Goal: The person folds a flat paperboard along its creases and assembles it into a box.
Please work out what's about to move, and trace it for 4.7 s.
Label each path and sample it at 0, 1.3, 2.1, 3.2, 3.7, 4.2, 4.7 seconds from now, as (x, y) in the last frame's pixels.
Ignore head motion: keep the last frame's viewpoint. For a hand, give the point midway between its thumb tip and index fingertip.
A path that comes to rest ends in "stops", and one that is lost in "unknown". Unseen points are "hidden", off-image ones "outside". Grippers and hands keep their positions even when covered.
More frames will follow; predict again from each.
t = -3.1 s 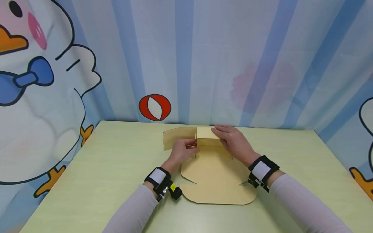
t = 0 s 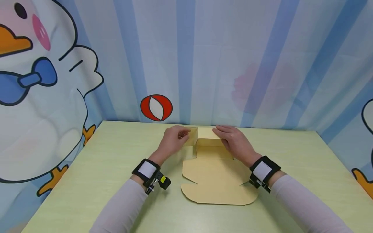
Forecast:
left hand: (190, 133) (184, 132) (187, 138) (199, 138) (197, 139) (200, 142) (201, 139)

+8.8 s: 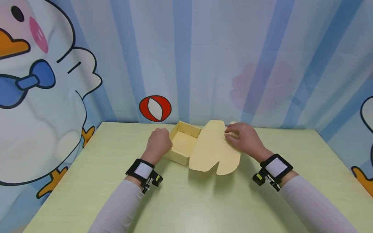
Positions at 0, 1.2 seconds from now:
left hand: (168, 140) (175, 134)
right hand: (222, 134) (226, 121)

